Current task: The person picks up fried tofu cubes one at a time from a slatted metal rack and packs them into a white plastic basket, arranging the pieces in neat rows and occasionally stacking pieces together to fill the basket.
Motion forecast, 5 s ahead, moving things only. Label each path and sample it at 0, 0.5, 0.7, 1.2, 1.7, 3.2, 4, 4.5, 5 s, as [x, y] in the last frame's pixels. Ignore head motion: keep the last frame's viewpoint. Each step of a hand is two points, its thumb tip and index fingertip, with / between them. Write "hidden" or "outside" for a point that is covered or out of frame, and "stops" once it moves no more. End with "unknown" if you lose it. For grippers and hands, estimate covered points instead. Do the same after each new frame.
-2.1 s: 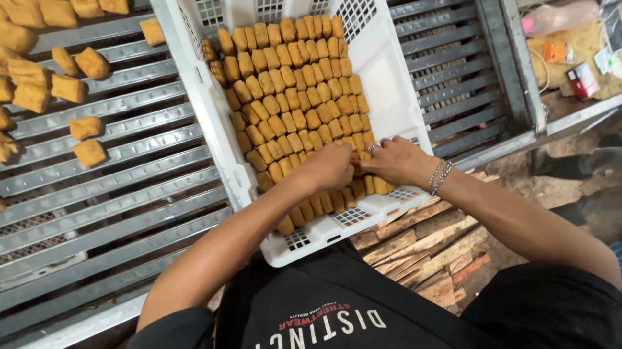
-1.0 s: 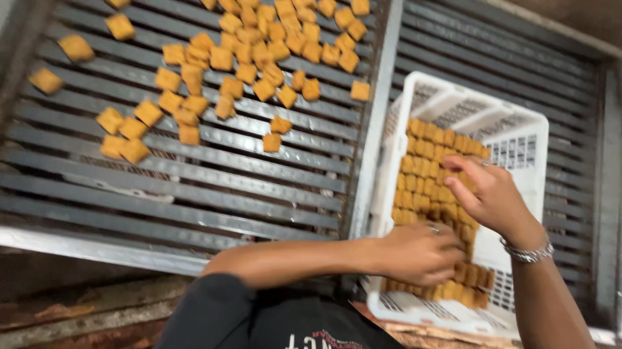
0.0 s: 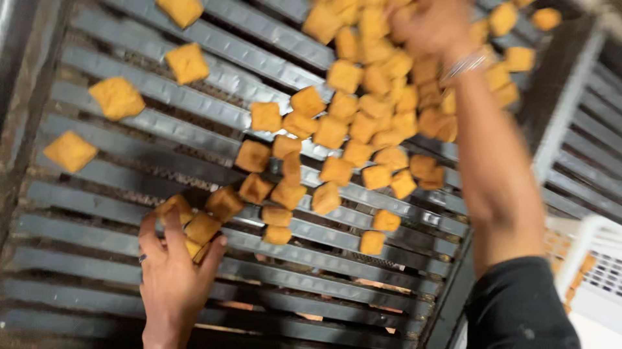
stack of fried tofu cubes: hidden hidden hidden hidden hidden [393, 253] [405, 220] [389, 200] [536, 283]
left hand: [221, 242]/[175, 206] [214, 227]/[171, 195] [217, 224]/[178, 194] [213, 208]/[186, 181] [216, 195]/[195, 175] [208, 189]/[187, 173] [212, 195]/[191, 178] [211, 191]/[190, 173] [191, 199]/[188, 188]
right hand: [380, 27]/[405, 9] [444, 87]/[458, 65] [455, 75]/[476, 50] [391, 203]/[398, 170] [399, 202]/[402, 169] [383, 269]/[400, 251] [382, 226]/[424, 214] [363, 211]/[403, 187] [505, 300]/[594, 276]

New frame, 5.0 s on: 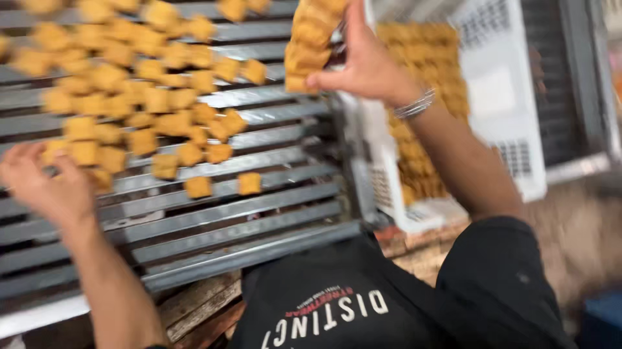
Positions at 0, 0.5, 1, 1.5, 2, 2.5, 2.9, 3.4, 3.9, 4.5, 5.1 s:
stack of fried tofu cubes: [311, 44] [431, 135] [458, 111] [439, 114] [393, 166] [407, 165] [420, 163] [435, 165] [442, 161] hidden hidden
fried tofu cube: [249, 183] [249, 183] [249, 183] [249, 183] [249, 183] [249, 183] [249, 183] [249, 183] [249, 183] [249, 183] [250, 71]
left hand: [61, 159]/[54, 151] [389, 141]/[392, 134] [419, 169]/[415, 166] [446, 167]/[433, 163] [470, 203]/[454, 190] [381, 179]/[381, 179] [407, 179]/[402, 176] [428, 175]/[417, 170] [434, 169]/[423, 167] [458, 209]/[458, 197] [174, 188]/[173, 182]
right hand: [312, 79]/[333, 3] [444, 159]/[429, 119] [462, 141]/[464, 93] [445, 141]/[434, 100] [413, 165]/[386, 171] [425, 171]/[408, 156] [433, 167]/[423, 152] [439, 162]/[435, 154] [453, 162]/[447, 156] [395, 120]/[387, 116] [260, 90]/[259, 75]

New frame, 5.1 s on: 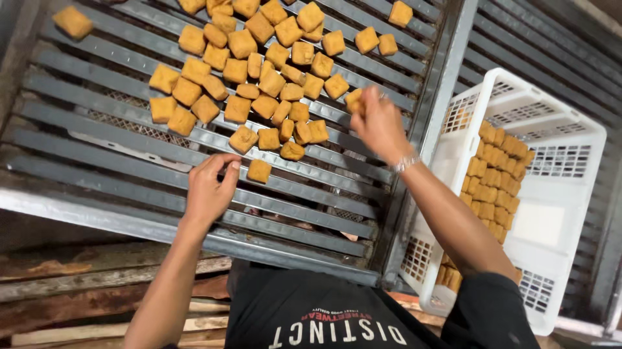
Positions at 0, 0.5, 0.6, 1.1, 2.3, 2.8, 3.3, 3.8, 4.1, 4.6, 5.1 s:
stack of fried tofu cubes: hidden [335, 85] [352, 67] [319, 82] [516, 185] [489, 236] [468, 241] hidden hidden hidden hidden
fried tofu cube: [400, 14] [400, 14] [400, 14] [400, 14] [400, 14] [400, 14] [400, 14] [400, 14] [400, 14] [404, 27] hidden
left hand: [240, 163]/[240, 157] [214, 97]/[215, 96] [207, 99]/[207, 99] [202, 97]/[201, 97] [305, 134]/[307, 135] [483, 237]/[479, 232] [459, 246]/[454, 241] [478, 245]/[477, 242] [478, 264]/[477, 255] [297, 131]/[301, 126] [251, 106]/[253, 103]
right hand: [349, 117]/[356, 105] [336, 91]/[348, 70] [339, 79]/[355, 59] [315, 100]/[319, 67] [507, 208]/[530, 188] [493, 259]/[472, 238] [473, 249]/[469, 240] [508, 190]/[511, 163] [461, 73]/[455, 54] [401, 33]/[406, 18] [360, 47]/[367, 28]

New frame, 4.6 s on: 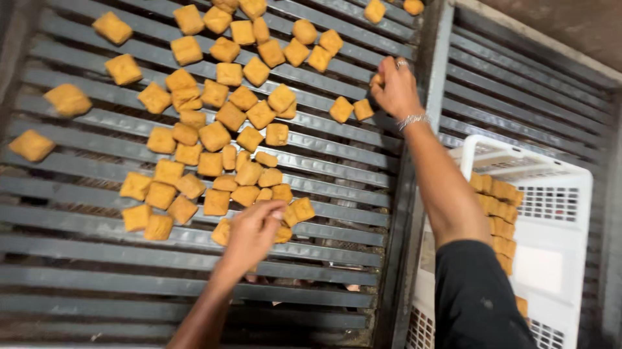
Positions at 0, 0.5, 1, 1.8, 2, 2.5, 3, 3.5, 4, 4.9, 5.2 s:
stack of fried tofu cubes: hidden [337, 103] [345, 28] [290, 77] [289, 72] [260, 88] [453, 201] [454, 266] [430, 278] hidden hidden
left hand: [279, 213]/[283, 204] [227, 191]/[230, 184] [222, 199]/[224, 192] [227, 187]/[228, 180] [229, 185]/[230, 178] [225, 177]/[225, 170] [244, 183]/[248, 178] [485, 300]/[490, 289] [419, 272]/[413, 267] [456, 297]/[457, 280] [412, 328]/[420, 315]
right hand: [375, 86]/[378, 72] [335, 109]/[339, 91] [335, 36]/[348, 6] [286, 103]/[295, 61] [281, 98]/[295, 54] [253, 114]/[260, 62] [430, 237]/[479, 187] [445, 286]/[461, 260] [442, 295]/[432, 284] [459, 251]/[453, 240] [327, 217]/[299, 207]

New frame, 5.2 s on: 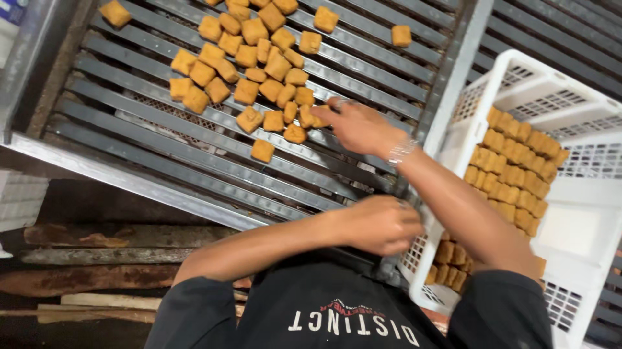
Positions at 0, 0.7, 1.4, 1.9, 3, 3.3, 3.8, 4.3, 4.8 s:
stack of fried tofu cubes: hidden [376, 111] [340, 117] [310, 109] [245, 111] [220, 100] [513, 188] [501, 224] [494, 227]
left hand: [403, 244]/[414, 232] [303, 146]/[300, 137] [307, 175]/[311, 165] [227, 156]/[221, 144] [185, 139]/[186, 136] [160, 131]/[163, 129] [235, 121]/[240, 121] [500, 225]/[496, 213] [495, 237]/[492, 225]
right hand: [341, 131]/[317, 114] [370, 119]/[378, 106] [334, 131]/[341, 108] [306, 123]/[321, 95] [246, 133]/[240, 106] [235, 130]/[216, 90] [491, 209]/[516, 165] [512, 250]/[499, 222] [494, 239]/[492, 223]

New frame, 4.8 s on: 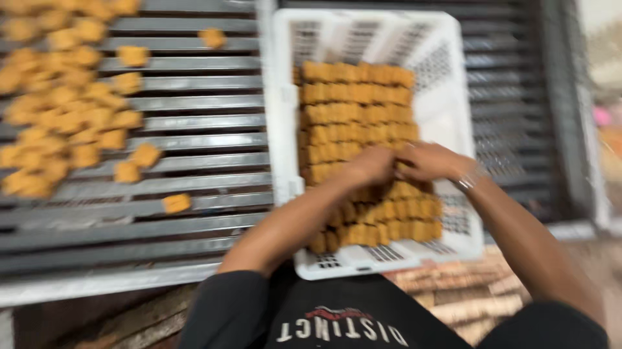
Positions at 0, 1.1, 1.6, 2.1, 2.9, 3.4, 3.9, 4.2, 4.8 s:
stack of fried tofu cubes: hidden hidden hidden [229, 44] [183, 47] [169, 65] [142, 64] [150, 31] [402, 126]
left hand: [400, 173]/[396, 164] [17, 152]/[4, 142] [23, 158]/[12, 149] [26, 151]/[20, 145] [22, 153]/[17, 145] [24, 151]/[18, 143] [28, 147]/[23, 139] [21, 145]/[19, 141] [206, 131]/[206, 125]
right hand: [399, 176]/[394, 162] outside [84, 65]/[97, 39] [234, 47]/[215, 29] [187, 62]/[172, 32] [183, 87]/[157, 55] [147, 94]/[129, 37] [152, 61]/outside [407, 145]/[395, 106]

